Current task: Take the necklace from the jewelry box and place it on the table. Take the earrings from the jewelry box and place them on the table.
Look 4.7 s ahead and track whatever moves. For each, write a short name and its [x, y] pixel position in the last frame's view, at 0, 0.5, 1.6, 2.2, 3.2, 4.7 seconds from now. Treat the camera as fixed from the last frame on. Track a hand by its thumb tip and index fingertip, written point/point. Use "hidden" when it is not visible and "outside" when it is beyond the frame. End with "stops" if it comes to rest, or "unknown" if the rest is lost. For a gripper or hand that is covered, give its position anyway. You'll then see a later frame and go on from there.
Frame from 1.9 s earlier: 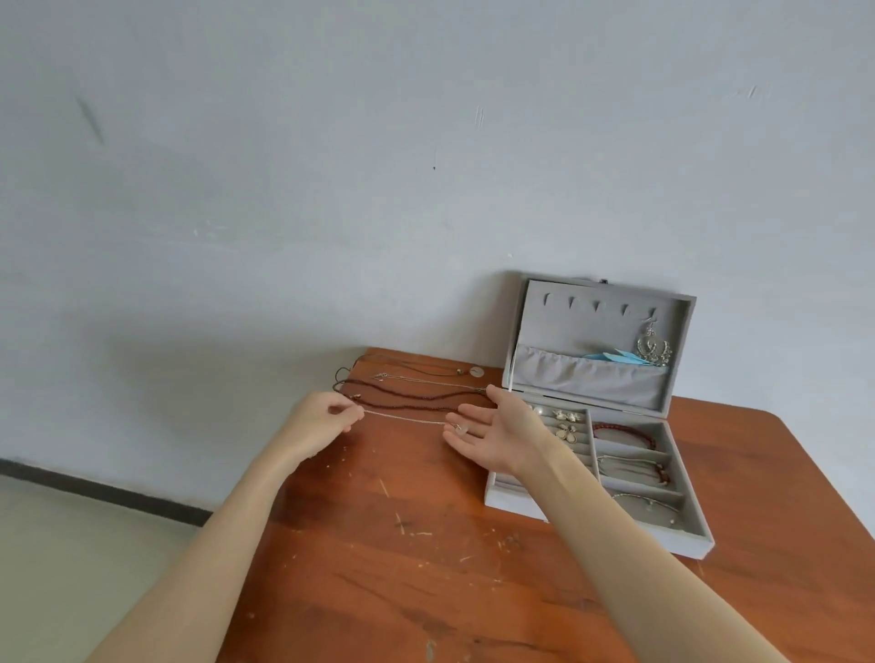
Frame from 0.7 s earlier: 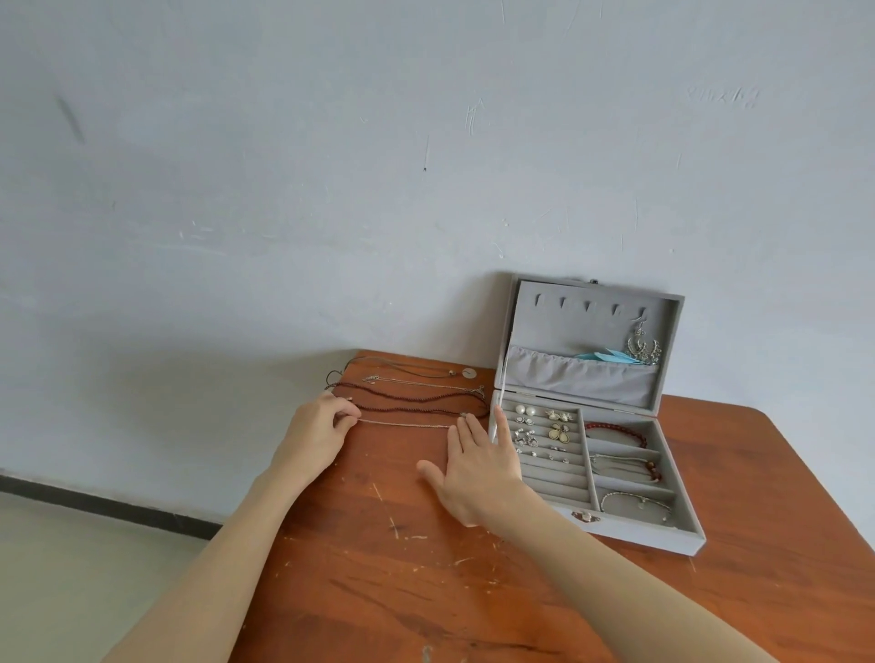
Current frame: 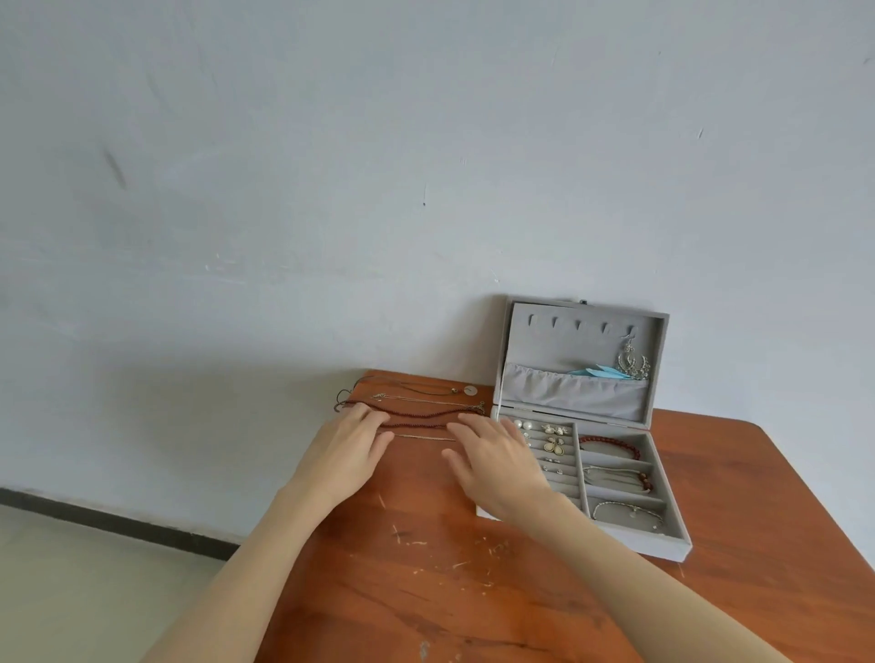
blue feather earring: [619, 369] [619, 369] [616, 379] [627, 360] [532, 463] [383, 538]
blue feather earring: [633, 369] [633, 369] [623, 377] [645, 355] [574, 458] [441, 570]
left hand: [391, 423]/[389, 405] [544, 404]/[547, 384] [613, 343]/[620, 343] [626, 331]/[635, 325] [517, 411]/[535, 408] [382, 453]/[394, 452]
right hand: [443, 443]/[445, 417] [611, 393]/[604, 377] [626, 346]/[629, 357] [637, 325]/[634, 326] [565, 398]/[559, 401] [434, 490]/[427, 502]

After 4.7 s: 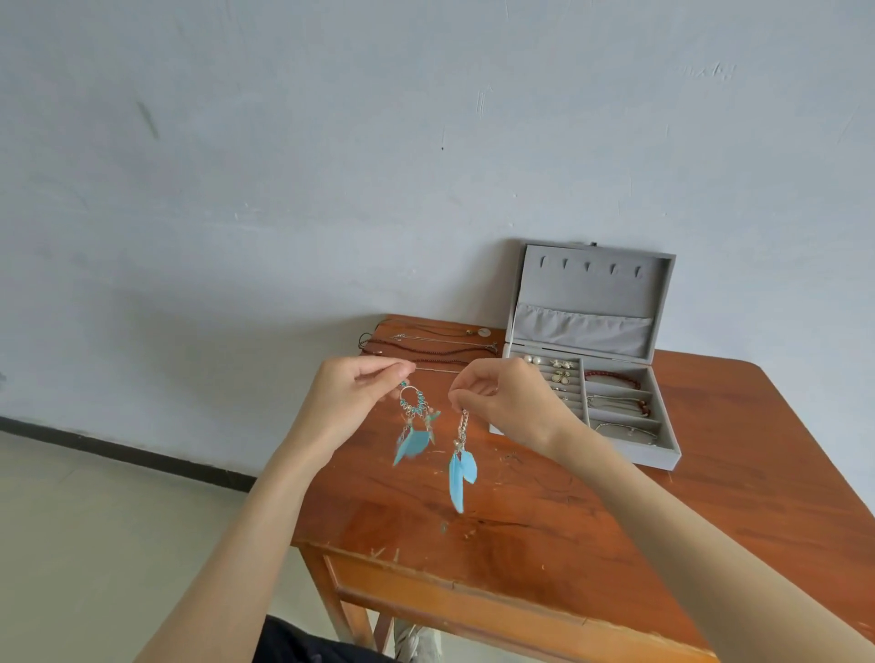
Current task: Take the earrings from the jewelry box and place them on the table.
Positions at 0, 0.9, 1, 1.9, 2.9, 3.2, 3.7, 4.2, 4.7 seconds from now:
blue feather earring: [413, 425] [349, 433] [343, 450] [361, 428] [345, 423] stops
blue feather earring: [461, 455] [438, 452] [419, 472] [387, 430] [377, 417] stops
white pearl stud earring: [529, 360] [529, 360] [529, 360] [529, 360] [529, 360] [529, 360] [523, 362] [446, 374] [423, 392]
white pearl stud earring: [537, 361] [537, 361] [537, 361] [537, 361] [537, 361] [537, 361] [536, 362] [484, 374] [435, 394]
left hand: [409, 364]/[419, 363] [366, 370]/[357, 382] [360, 376]/[348, 388] [383, 366]/[378, 370] [506, 362]/[511, 353] [519, 367]/[521, 355] [521, 364]/[519, 356] [447, 367]/[444, 365] [423, 378]/[419, 372]
right hand: [454, 397]/[448, 405] [431, 397]/[428, 406] [407, 404]/[406, 412] [395, 378]/[391, 383] [544, 359]/[536, 356] [543, 352]/[534, 344] [539, 350]/[538, 347] [489, 361]/[488, 359] [434, 380]/[433, 378]

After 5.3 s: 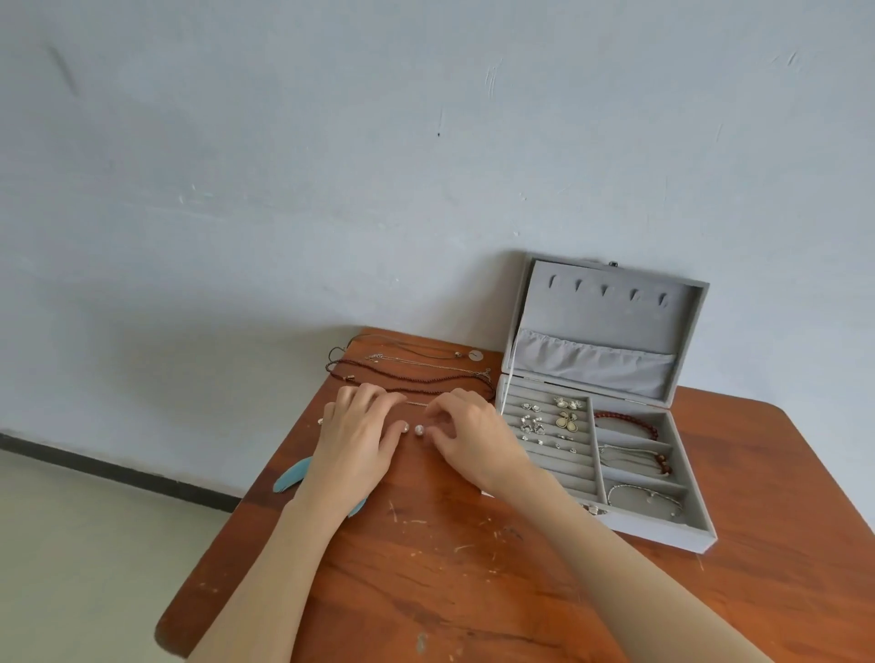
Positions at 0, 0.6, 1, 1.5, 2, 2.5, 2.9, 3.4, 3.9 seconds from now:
small bead drop earring: [561, 402] [561, 402] [561, 402] [565, 404] [515, 392] [457, 419] [456, 420] [466, 422] [466, 422]
small bead drop earring: [573, 405] [573, 405] [573, 405] [575, 406] [555, 403] [471, 426] [466, 423] [476, 427] [476, 427]
left hand: [400, 424]/[401, 400] [549, 401]/[554, 394] [562, 391]/[567, 379] [564, 393]/[561, 387] [512, 385]/[516, 381] [452, 404]/[464, 397] [450, 402]/[458, 393] [463, 404]/[470, 397] [539, 387]/[545, 381]
right hand: [428, 420]/[425, 408] [589, 402]/[580, 389] [582, 403]/[577, 397] [577, 404]/[577, 401] [555, 396]/[551, 398] [474, 413]/[468, 413] [475, 408]/[465, 405] [494, 408]/[492, 405] [573, 405]/[563, 401]

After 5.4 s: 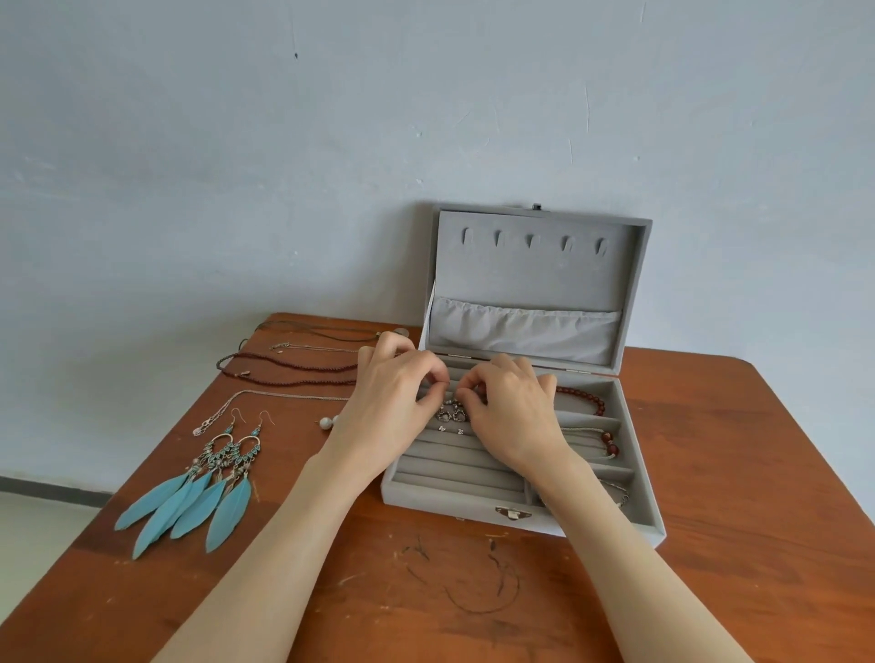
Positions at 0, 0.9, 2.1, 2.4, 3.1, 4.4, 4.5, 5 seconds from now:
sparkly silver stud earring: [444, 390] [300, 446] [308, 450] stops
sparkly silver stud earring: [458, 394] [325, 453] stops
cream oval drop earring: [489, 403] [489, 403] [489, 403] [489, 403] [491, 406] [324, 474] [330, 474] [343, 455]
cream oval drop earring: [501, 407] [501, 407] [501, 407] [501, 407] [502, 410] [341, 497] [351, 496] [358, 454]
left hand: [434, 391]/[438, 385] [295, 432]/[282, 430] [418, 399]/[429, 390] [498, 379]/[499, 357] [497, 383]/[493, 378] [339, 441]/[341, 452] [340, 441]/[341, 453] [352, 422]/[354, 434]
right hand: [462, 377]/[458, 382] [328, 424]/[335, 427] [499, 395]/[489, 392] [512, 386]/[502, 375] [504, 388]/[505, 390] [349, 465]/[343, 469] [350, 461]/[347, 465] [368, 427]/[362, 435]

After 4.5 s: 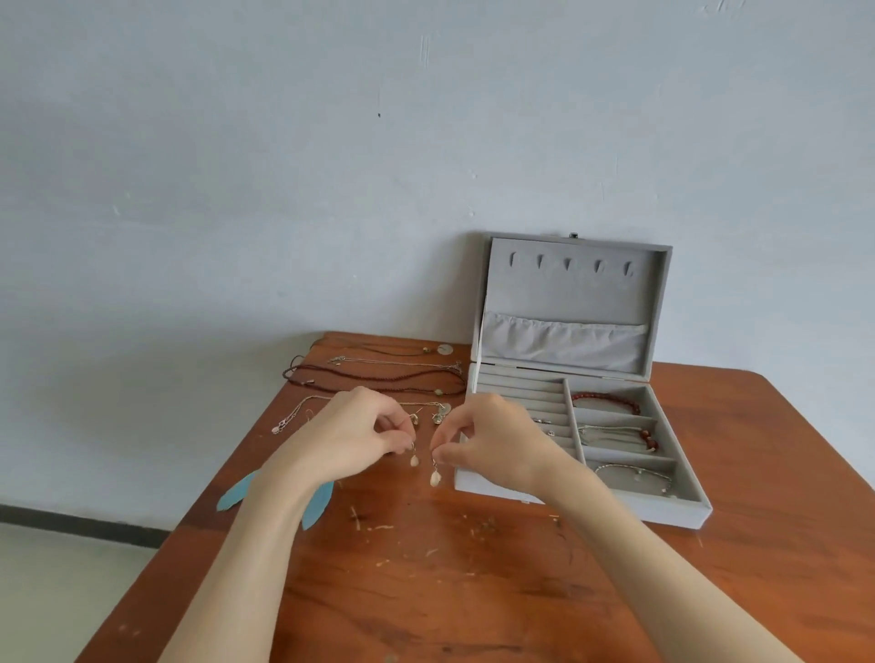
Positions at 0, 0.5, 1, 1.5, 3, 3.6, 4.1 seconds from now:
cream oval drop earring: [414, 458] [421, 444] [420, 456] [423, 445] hidden [429, 446] hidden
cream oval drop earring: [435, 476] [433, 444] [437, 465] [440, 454] hidden [443, 450] hidden
silver ring drop earring: hidden hidden hidden hidden [502, 419] [448, 396] [370, 453]
silver ring drop earring: hidden hidden hidden hidden [512, 421] [493, 410] [391, 493]
left hand: [416, 433]/[421, 441] [424, 417]/[426, 427] [411, 430]/[418, 444] [427, 413]/[434, 416] [507, 388]/[497, 388] [444, 373]/[453, 379] [374, 431]/[378, 435]
right hand: [427, 449]/[424, 453] [436, 423]/[430, 430] [438, 440]/[427, 447] [443, 418]/[433, 418] [519, 399]/[512, 398] [498, 400]/[494, 403] [390, 473]/[380, 474]

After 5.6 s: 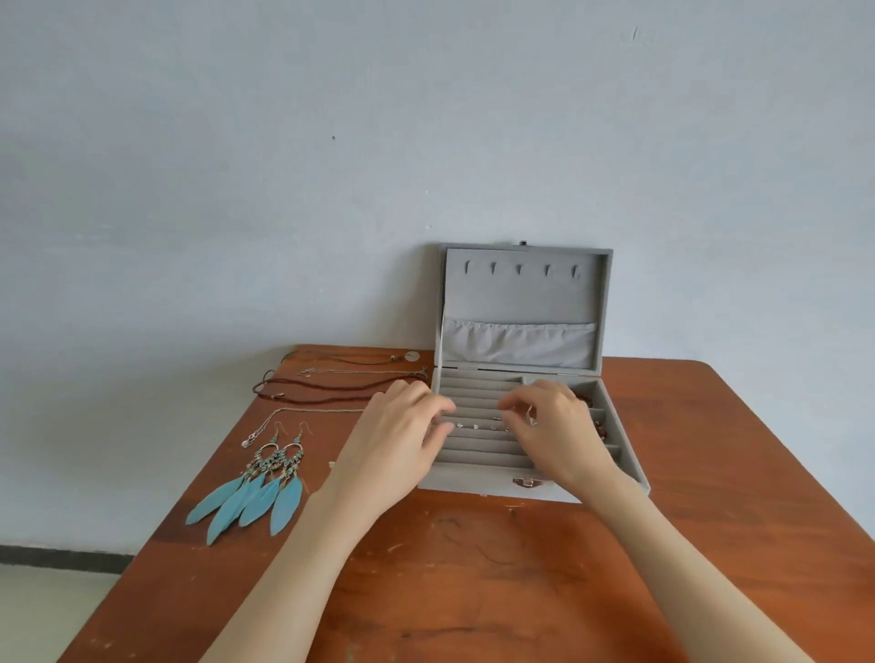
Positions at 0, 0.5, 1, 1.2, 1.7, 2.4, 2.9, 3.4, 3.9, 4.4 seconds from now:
tiny stud earring: hidden hidden [500, 424] [499, 423] [497, 421] [504, 424] [482, 404] [392, 452] [388, 469] [402, 476]
tiny stud earring: hidden hidden [507, 428] [507, 426] [505, 425] [508, 426] [509, 414] [398, 456] [396, 472] [406, 476]
left hand: [454, 416]/[458, 398] [493, 401]/[498, 396] [504, 405]/[494, 407] [505, 404]/[497, 401] [500, 403]/[503, 400] [510, 410]/[500, 411] [482, 392]/[477, 404] [396, 441]/[394, 445] [393, 447]/[389, 451] [410, 429]/[418, 418]
right hand: [504, 406]/[496, 405] [514, 410]/[498, 404] [507, 415]/[504, 415] [505, 414]/[504, 418] [507, 413]/[504, 416] [506, 410]/[506, 414] [508, 409]/[509, 414] [394, 443]/[394, 444] [392, 457]/[388, 453] [472, 420]/[463, 416]

